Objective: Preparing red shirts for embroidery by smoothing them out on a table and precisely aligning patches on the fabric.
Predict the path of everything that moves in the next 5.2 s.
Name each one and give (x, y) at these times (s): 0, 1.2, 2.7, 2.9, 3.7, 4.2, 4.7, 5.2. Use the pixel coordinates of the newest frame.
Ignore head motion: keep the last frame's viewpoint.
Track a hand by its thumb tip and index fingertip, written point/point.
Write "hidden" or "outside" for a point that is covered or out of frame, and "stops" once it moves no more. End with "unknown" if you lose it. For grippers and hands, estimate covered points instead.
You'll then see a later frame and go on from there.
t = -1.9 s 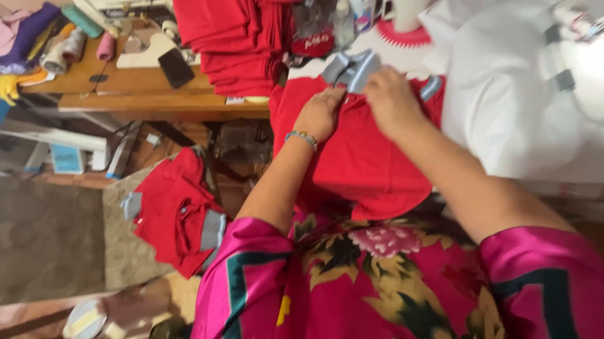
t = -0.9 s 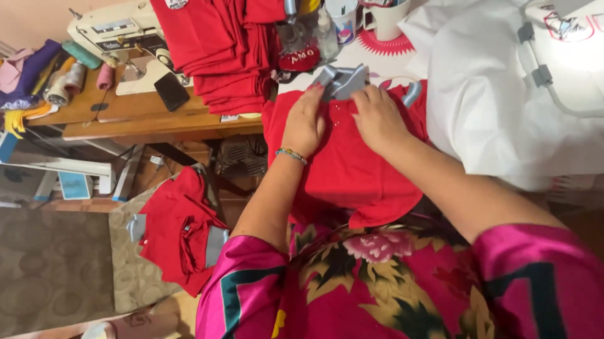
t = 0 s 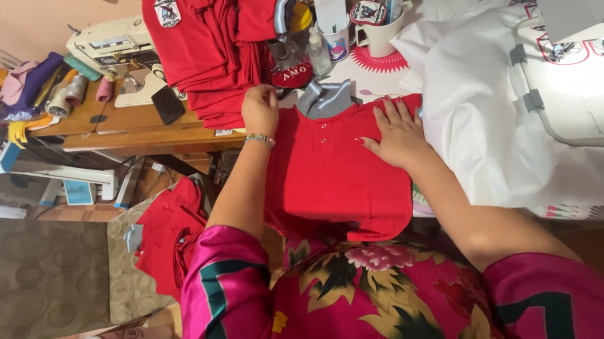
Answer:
white embroidered patch: (368, 13) (378, 2) (364, 145) (360, 154) (362, 150) stops
left hand: (273, 93)/(275, 91) (355, 13)/(355, 21) (363, 209)/(353, 175) (354, 217)/(350, 186) (344, 190)/(328, 149) (341, 192)/(322, 150) (327, 172)/(299, 142) (375, 205)/(362, 161)
right hand: (363, 138)/(376, 110) (363, 141)/(361, 133) (374, 134)/(366, 122) (365, 144)/(357, 135) (368, 137)/(368, 131) stops

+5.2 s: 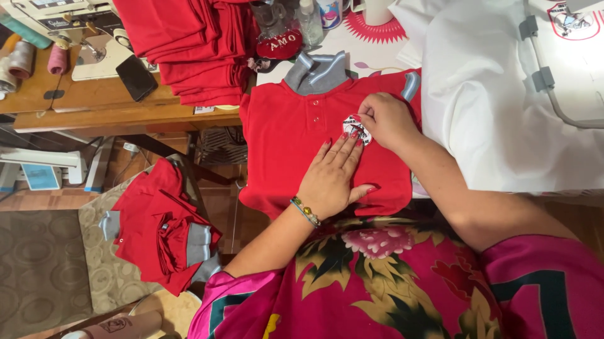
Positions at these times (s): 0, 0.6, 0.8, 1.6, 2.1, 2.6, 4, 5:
left hand: (373, 190)/(359, 145) (372, 190)/(363, 146) (373, 189)/(363, 146) (372, 190)/(362, 146) (368, 184)/(364, 144) (324, 142)/(317, 109) (332, 101)/(351, 90) (349, 197)/(347, 164)
right hand: (360, 119)/(363, 113) (360, 117)/(363, 111) (360, 117)/(363, 111) (364, 110)/(364, 104) (368, 106)/(367, 100) (355, 142)/(347, 116) (354, 146)/(344, 129) (351, 146)/(348, 120)

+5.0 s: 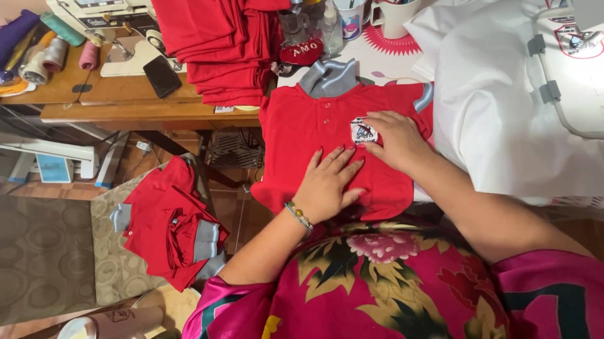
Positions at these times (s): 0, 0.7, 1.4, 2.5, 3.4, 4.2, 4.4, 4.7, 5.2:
left hand: (362, 193)/(362, 161) (316, 120)/(317, 97) (313, 120)/(321, 102) (364, 161)/(354, 128) (363, 162)/(354, 131) (344, 109)/(335, 97) (352, 124)/(339, 104) (358, 132)/(349, 108) (358, 128)/(349, 108)
right hand: (365, 146)/(363, 121) (327, 107)/(323, 101) (369, 128)/(366, 121) (380, 148)/(374, 137) (366, 136)/(362, 127) (364, 141)/(357, 135) (364, 142)/(358, 136) (364, 143)/(364, 135) (364, 141)/(366, 134)

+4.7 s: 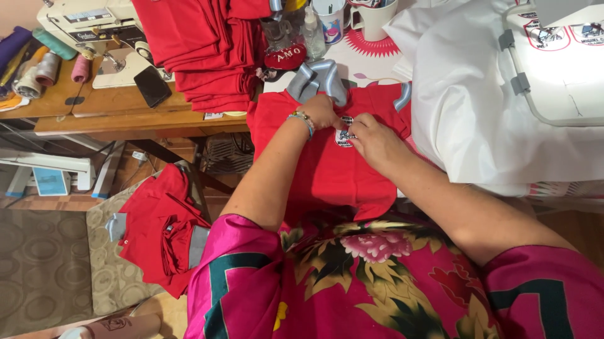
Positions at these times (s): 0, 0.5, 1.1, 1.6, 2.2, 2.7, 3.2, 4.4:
left hand: (345, 131)/(336, 108) (344, 127)/(336, 108) (341, 122)/(334, 119) (326, 118)/(330, 125) (346, 125)/(334, 118) (343, 122)/(336, 113) (346, 121)/(337, 117) (338, 125)/(344, 108)
right hand: (351, 142)/(351, 134) (351, 140)/(353, 134) (297, 66)/(296, 64) (279, 45)/(272, 39) (325, 60)/(328, 62) (355, 126)/(357, 125) stops

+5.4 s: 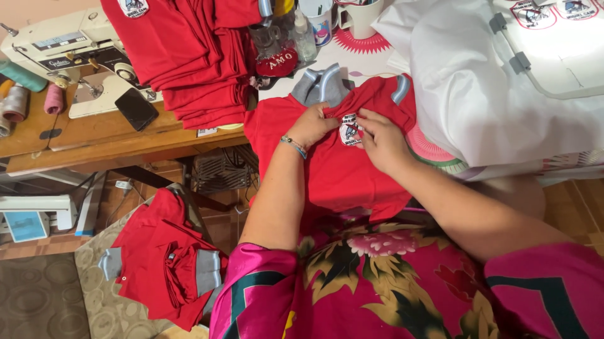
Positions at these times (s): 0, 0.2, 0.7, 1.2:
right hand: (363, 136)/(355, 121) (360, 146)/(355, 119) (363, 151)/(357, 120) (282, 61)/(271, 57)

